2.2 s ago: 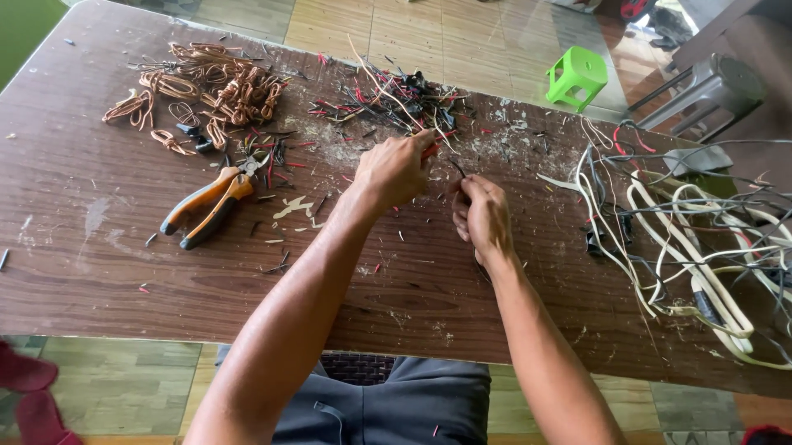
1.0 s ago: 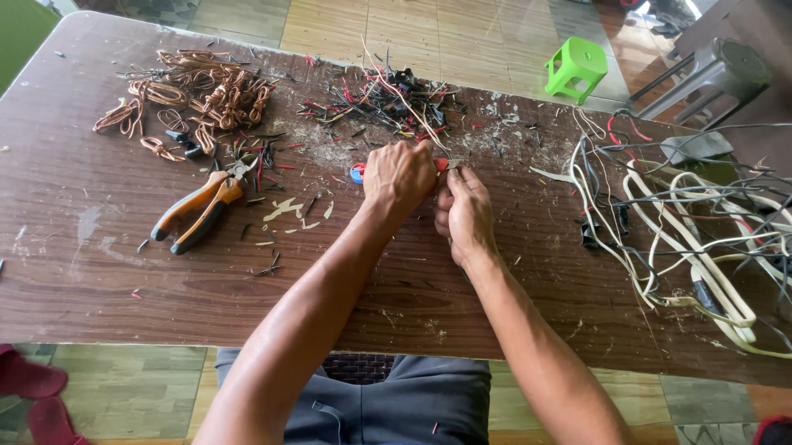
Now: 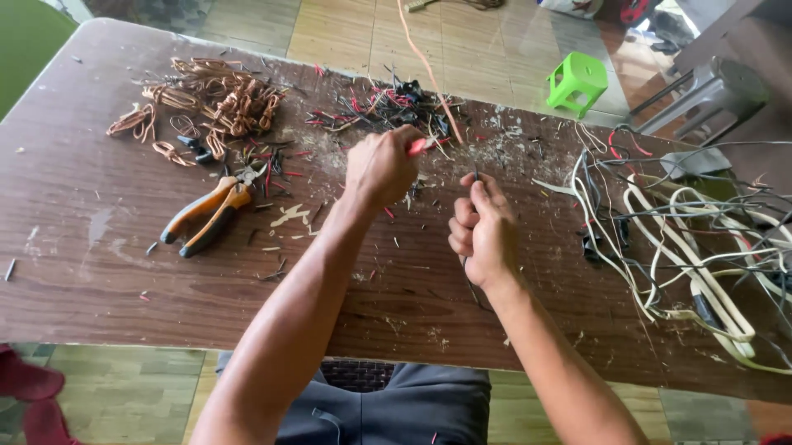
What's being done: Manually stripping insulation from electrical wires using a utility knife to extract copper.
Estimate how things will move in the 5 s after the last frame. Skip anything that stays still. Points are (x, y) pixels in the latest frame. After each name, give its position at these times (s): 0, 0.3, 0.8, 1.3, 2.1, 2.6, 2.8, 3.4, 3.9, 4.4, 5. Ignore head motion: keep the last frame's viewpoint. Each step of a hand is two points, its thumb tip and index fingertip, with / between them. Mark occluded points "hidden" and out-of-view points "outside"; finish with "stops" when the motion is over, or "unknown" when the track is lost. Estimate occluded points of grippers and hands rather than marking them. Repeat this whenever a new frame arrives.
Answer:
red and blue utility knife: (415, 147) (402, 130) (415, 146) (412, 143) (427, 162) (430, 169) (438, 175) (442, 179) (440, 179) (433, 169) (424, 164)
partly stripped black copper wire: (476, 172) (436, 173) (413, 184) (437, 174) (440, 178) (451, 177) (453, 179) (453, 180) (454, 183) (447, 178) (443, 177)
left hand: (415, 150)/(420, 144) (417, 128)/(414, 141) (413, 154)/(409, 163) (418, 153)/(415, 157) (427, 169)/(428, 156) (426, 175)/(428, 169) (430, 187)/(433, 178) (431, 188)/(429, 183) (428, 172)/(423, 178) (417, 158)/(413, 161) (408, 157)/(406, 160)
right hand: (477, 183)/(466, 184) (446, 189)/(432, 190) (420, 215)/(401, 215) (446, 196)/(427, 200) (442, 197)/(429, 188) (456, 190)/(446, 178) (457, 188)/(451, 179) (455, 188)/(447, 184) (454, 193)/(451, 189) (453, 191)/(447, 187) (446, 191)/(435, 193)

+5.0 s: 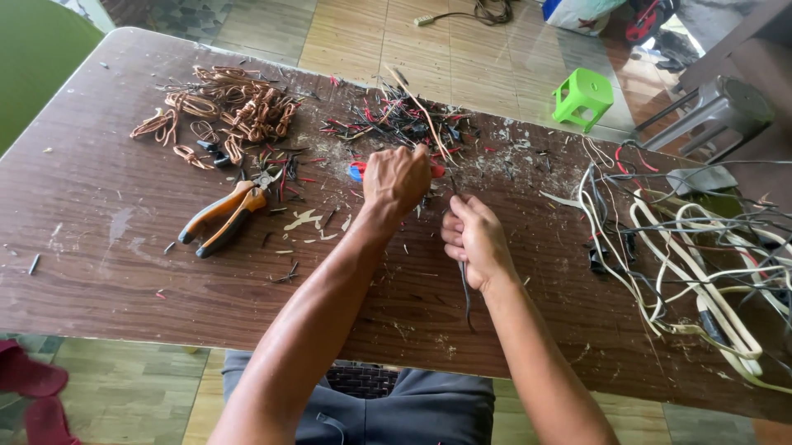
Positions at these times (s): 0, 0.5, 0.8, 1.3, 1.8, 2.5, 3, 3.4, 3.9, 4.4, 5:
red and blue utility knife: (434, 171) (445, 183) (447, 185) (440, 174) (436, 172) (407, 148) (438, 172) (449, 180) (444, 173) (438, 174) (446, 178)
left hand: (419, 163)/(417, 167) (436, 181)/(430, 187) (434, 178)/(429, 181) (428, 156)/(429, 163) (421, 158)/(422, 164) (394, 154)/(394, 156) (424, 173)/(426, 176) (434, 170)/(433, 171) (419, 160)/(417, 160) (427, 166)/(426, 171) (432, 164)/(432, 168)

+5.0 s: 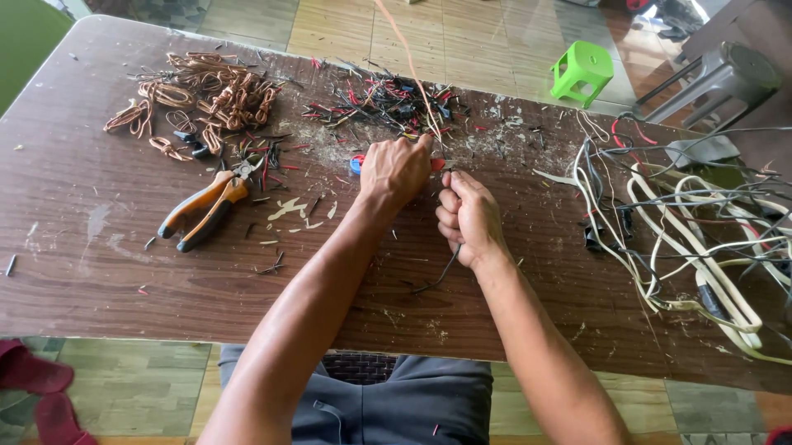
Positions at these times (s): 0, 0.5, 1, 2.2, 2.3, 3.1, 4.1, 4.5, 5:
red and blue utility knife: (436, 164) (435, 160) (408, 138) (393, 126) (382, 129) (424, 160) (435, 165) (421, 145) (427, 152)
partly stripped black copper wire: (448, 168) (450, 168) (446, 168) (419, 178) (415, 180) (445, 163) (446, 172) (447, 182) (447, 156)
left hand: (420, 150)/(422, 155) (421, 147)/(419, 148) (396, 138)/(393, 138) (382, 130)/(380, 131) (378, 135)/(374, 135) (412, 167)/(408, 164) (419, 154)/(416, 158) (405, 140)/(402, 140) (415, 155)/(417, 147)
right hand: (452, 174)/(446, 181) (455, 175)/(448, 183) (451, 178)/(444, 187) (429, 192)/(413, 206) (432, 191)/(417, 204) (450, 178)/(436, 184) (449, 185)/(438, 186) (450, 190)/(437, 196) (450, 170)/(438, 169)

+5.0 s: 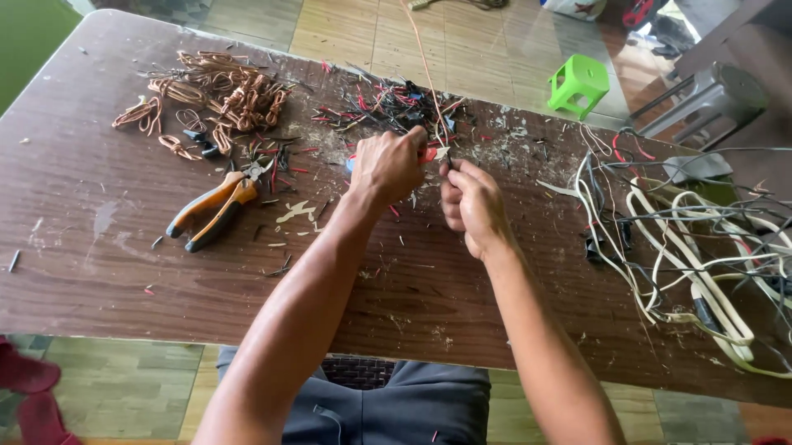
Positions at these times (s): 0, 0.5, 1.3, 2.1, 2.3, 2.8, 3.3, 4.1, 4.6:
red and blue utility knife: (428, 155) (433, 162) (438, 164) (429, 167) (432, 166) (441, 163) (437, 159) (414, 137) (424, 155)
partly stripped black copper wire: (449, 159) (447, 164) (453, 166) (443, 171) (443, 169) (453, 167) (457, 170) (442, 183) (429, 183)
left hand: (416, 157)/(419, 150) (421, 162)/(426, 157) (427, 158)/(424, 160) (420, 160)/(424, 165) (426, 161)/(432, 163) (429, 155)/(433, 165) (422, 150)/(425, 160) (409, 147)/(408, 147) (424, 162)/(420, 166)
right hand: (452, 173)/(440, 172) (448, 170)/(442, 173) (451, 176)/(444, 178) (444, 177)/(437, 181) (448, 178)/(445, 181) (454, 179)/(455, 181) (458, 180)/(459, 182) (446, 196)/(439, 209) (435, 205)/(432, 214)

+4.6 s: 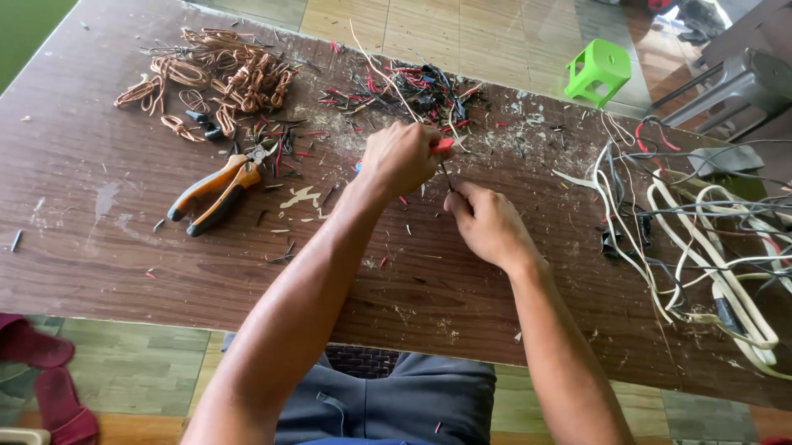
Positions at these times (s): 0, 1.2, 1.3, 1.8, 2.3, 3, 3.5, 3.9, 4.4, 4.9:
red and blue utility knife: (441, 146) (419, 113) (418, 107) (402, 103) (408, 102) (418, 104) (408, 104) (430, 126) (450, 157) (445, 150)
partly stripped black copper wire: (445, 174) (425, 171) (433, 168) (407, 176) (413, 182) (440, 173) (441, 158) (446, 153) (464, 154) (463, 152)
left hand: (441, 153)/(436, 158) (441, 125)/(446, 114) (445, 123)/(441, 105) (417, 119)/(420, 100) (422, 110)/(415, 74) (429, 122)/(426, 96) (427, 111)/(416, 84) (433, 138)/(431, 137) (438, 160)/(438, 162) (433, 142)/(433, 149)
right hand: (451, 198)/(448, 207) (442, 176)/(402, 201) (440, 176)/(409, 194) (437, 237)/(413, 257) (414, 260)/(412, 296) (465, 216)/(414, 253) (459, 168)/(430, 182) (458, 169)/(437, 179) (468, 162)/(457, 172) (469, 165)/(451, 174)

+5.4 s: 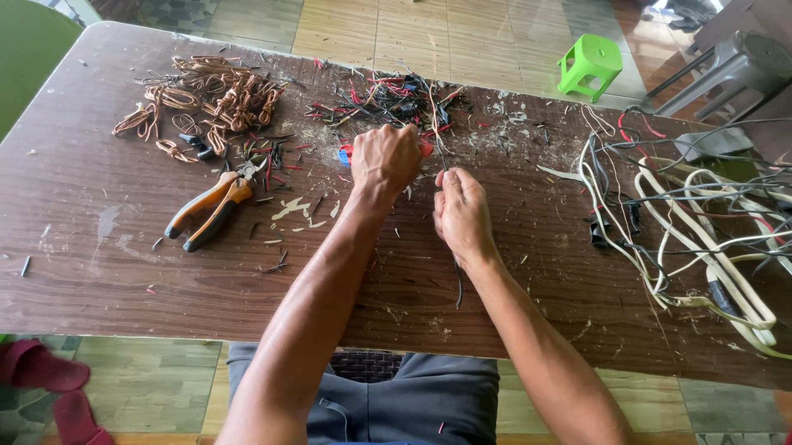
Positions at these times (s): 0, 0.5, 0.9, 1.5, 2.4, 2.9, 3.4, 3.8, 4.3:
red and blue utility knife: (426, 148) (425, 150) (368, 117) (429, 162) (429, 162) (405, 145) (405, 144) (416, 147) (422, 153)
left hand: (405, 142)/(410, 148) (409, 146)/(411, 150) (363, 124)/(362, 130) (415, 169)/(427, 163) (412, 157)/(420, 161) (393, 153)/(400, 145) (412, 152)/(418, 138) (418, 157)/(420, 150) (419, 158)/(416, 161)
right hand: (453, 173)/(434, 182) (447, 176)/(427, 184) (447, 180)/(427, 192) (445, 173)/(434, 184) (445, 175)/(449, 189) (444, 178)/(429, 188) (447, 176)/(431, 186) (443, 179)/(431, 192) (449, 174)/(439, 186)

